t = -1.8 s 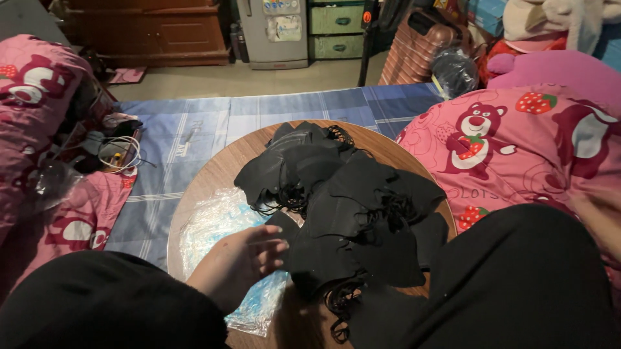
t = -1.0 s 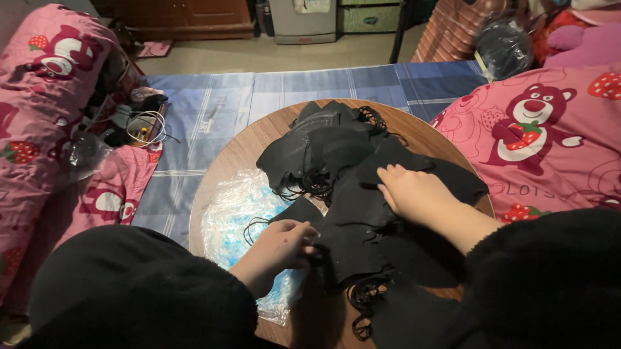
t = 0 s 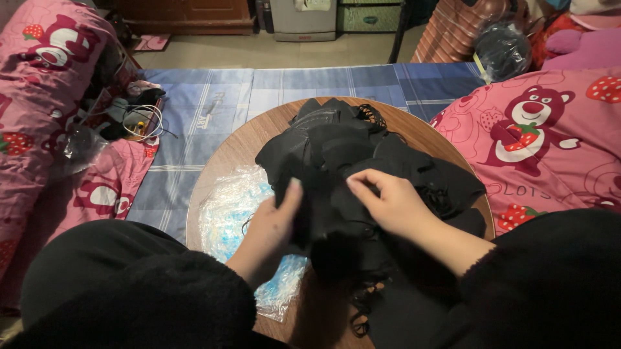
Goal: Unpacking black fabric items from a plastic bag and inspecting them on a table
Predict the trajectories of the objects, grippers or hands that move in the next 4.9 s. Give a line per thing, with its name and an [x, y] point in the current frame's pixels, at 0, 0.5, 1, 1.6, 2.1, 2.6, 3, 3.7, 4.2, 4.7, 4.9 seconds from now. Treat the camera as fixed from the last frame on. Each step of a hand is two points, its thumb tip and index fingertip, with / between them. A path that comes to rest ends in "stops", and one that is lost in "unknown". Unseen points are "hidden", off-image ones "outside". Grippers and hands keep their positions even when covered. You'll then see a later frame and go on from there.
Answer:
stack of black face masks: [303, 202] [296, 194] [281, 194] [283, 196] [290, 202] [307, 211] [325, 213] [325, 216] [327, 219] [313, 206] [288, 191]
black face mask: hidden [360, 192] [363, 188] [358, 187] [343, 173] [336, 199] hidden hidden hidden hidden hidden
left hand: [298, 183]/[311, 207] [284, 172]/[297, 190] [264, 169]/[281, 187] [268, 173]/[279, 191] [275, 177]/[288, 199] [307, 184]/[318, 208] [324, 205]/[336, 221] [322, 204]/[332, 223] [332, 225]/[329, 235] [311, 190]/[312, 216] [284, 177]/[297, 203]
right hand: [351, 190]/[348, 185] [355, 222]/[357, 185] [377, 158]/[373, 159] [367, 201]/[349, 170] [370, 163]/[365, 138] [348, 187]/[348, 168] [343, 198]/[337, 182] [340, 199]/[335, 184] [331, 202]/[325, 168] [342, 207]/[337, 174] [350, 183]/[346, 175]

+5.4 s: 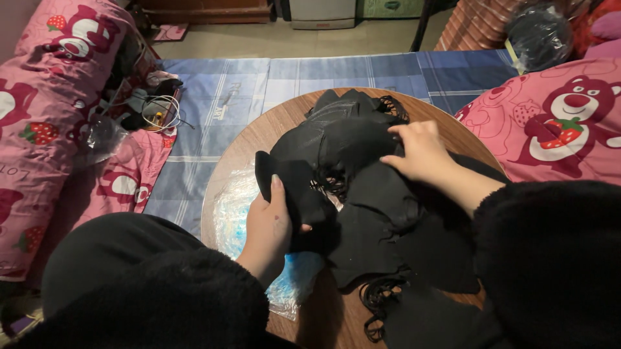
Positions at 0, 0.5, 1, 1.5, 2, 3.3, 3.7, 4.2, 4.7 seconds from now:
stack of black face masks: [293, 196] [288, 191] [280, 192] [313, 197] [317, 200] [332, 211] [332, 214] [337, 220] [311, 199]
small bunch of black face masks: [361, 143] [359, 85] [388, 188] [388, 197] [388, 197] hidden hidden hidden hidden
black face mask: hidden hidden hidden [390, 181] [400, 154] hidden hidden hidden hidden
left hand: [288, 174]/[301, 196] [277, 170]/[291, 190] [259, 171]/[276, 187] [307, 179]/[317, 206] [305, 181]/[316, 204] [331, 197]/[342, 222] [336, 205]/[335, 225] [339, 214]/[336, 228] [302, 177]/[313, 204]
right hand: [387, 160]/[393, 131] [391, 103]/[398, 83] [402, 152]/[417, 124] [390, 197]/[419, 163] [411, 138]/[417, 131] [348, 189]/[348, 185] [336, 192]/[338, 155] [334, 212]/[324, 169] [380, 184]/[393, 163]

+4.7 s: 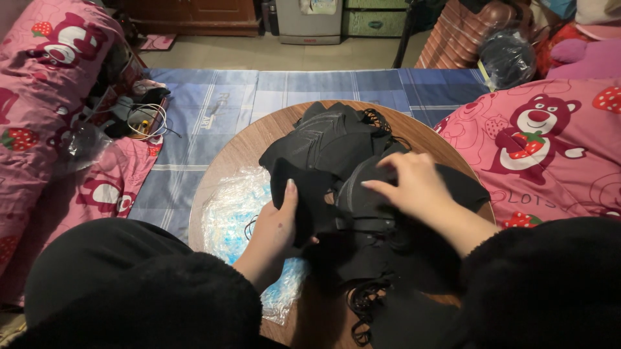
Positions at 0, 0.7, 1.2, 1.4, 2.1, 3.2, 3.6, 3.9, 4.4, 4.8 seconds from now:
stack of black face masks: [304, 202] [312, 208] [309, 213] [315, 215] [325, 216] [333, 218] [304, 202] [308, 203] [323, 210] [317, 208]
black face mask: [371, 186] [373, 167] [345, 191] [340, 201] hidden hidden hidden hidden hidden hidden
left hand: [295, 180]/[306, 207] [304, 187]/[314, 212] [309, 180]/[322, 213] [316, 182]/[326, 214] [328, 203]/[335, 227] [319, 235]/[324, 224] [305, 184]/[311, 213] [312, 186]/[319, 216] [324, 197]/[329, 226] [318, 192]/[324, 222]
right hand: [369, 188]/[382, 169] [390, 156]/[398, 150] [352, 179]/[354, 164] [343, 189]/[344, 173] [340, 198]/[337, 187] [318, 201]/[323, 191] [355, 204]/[355, 188] [357, 193]/[365, 179] [374, 205]/[392, 172] [388, 176]/[399, 172]

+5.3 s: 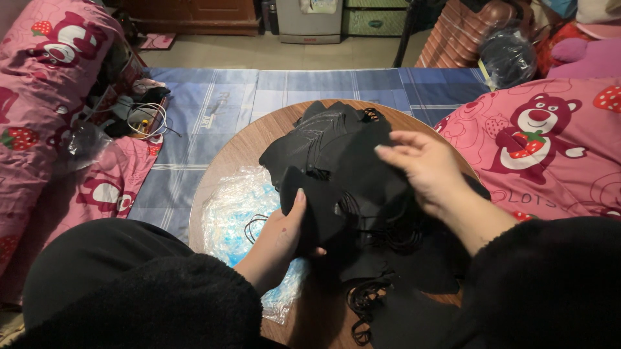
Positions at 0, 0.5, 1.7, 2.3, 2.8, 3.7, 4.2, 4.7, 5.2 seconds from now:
stack of black face masks: [310, 207] [324, 212] [325, 215] [330, 215] [329, 213] [304, 201] [318, 211] stops
black face mask: [369, 170] [338, 205] hidden hidden hidden hidden hidden hidden hidden
black face mask: hidden hidden hidden hidden hidden [374, 187] [372, 186] [372, 177] [373, 155]
left hand: [305, 186]/[318, 212] [321, 191]/[335, 218] [339, 209]/[336, 229] [321, 233]/[326, 216] [320, 232]/[321, 212] [311, 183]/[316, 209] [313, 215]/[317, 199] stops
right hand: [374, 153]/[391, 137] [338, 191]/[333, 171] [333, 200]/[331, 179] [319, 196]/[324, 181] [314, 198]/[321, 186] [371, 200]/[388, 166] [378, 188]/[389, 170] [384, 164]/[390, 157] [394, 141]/[396, 139]

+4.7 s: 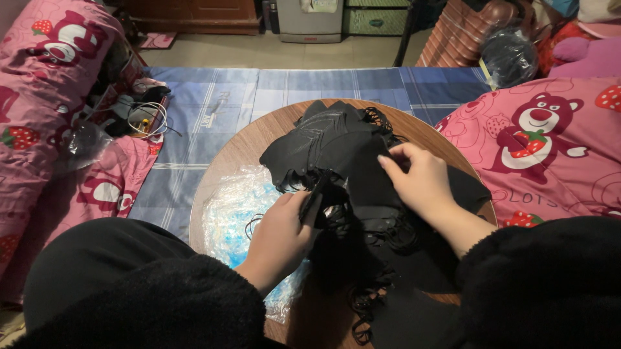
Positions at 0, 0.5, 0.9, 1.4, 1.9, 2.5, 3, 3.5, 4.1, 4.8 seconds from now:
stack of black face masks: [316, 208] [317, 208] [299, 200] [317, 208] [324, 209] [330, 217] [314, 204] [314, 202] [316, 207] [309, 208]
black face mask: [373, 176] [373, 154] [348, 178] [333, 203] hidden hidden hidden hidden hidden hidden
black face mask: hidden hidden hidden hidden hidden hidden hidden [376, 180] [382, 159] [340, 195]
left hand: [312, 214]/[314, 198] [309, 215]/[314, 202] [299, 176]/[310, 202] [321, 183]/[332, 211] [335, 204]/[336, 219] [336, 226]/[333, 227] [314, 184]/[317, 219] [307, 183]/[318, 215] [311, 184]/[321, 212] [319, 181]/[323, 205]
right hand: [384, 163]/[390, 157] [395, 141]/[397, 138] [365, 159]/[371, 145] [336, 186]/[337, 168] [336, 191]/[335, 178] [318, 216]/[313, 182] [348, 205]/[347, 177] [377, 198]/[388, 167] [402, 150]/[410, 147] [345, 185]/[343, 163]

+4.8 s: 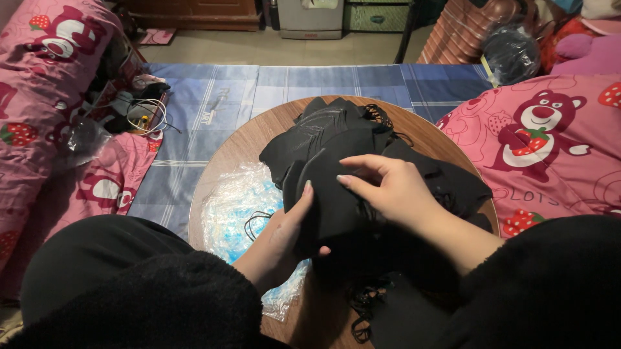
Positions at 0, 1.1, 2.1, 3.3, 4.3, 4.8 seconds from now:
stack of black face masks: [309, 207] [324, 210] [326, 210] [327, 209] [292, 190] [295, 194]
left hand: [318, 181]/[323, 205] [330, 191]/[335, 216] [310, 232]/[318, 205] [314, 233]/[323, 207] [296, 181]/[305, 203] [304, 177]/[308, 199]
right hand: [344, 185]/[342, 162] [340, 191]/[332, 176] [312, 196]/[321, 176] [314, 197]/[320, 178] [366, 196]/[384, 168] [373, 193]/[389, 172]

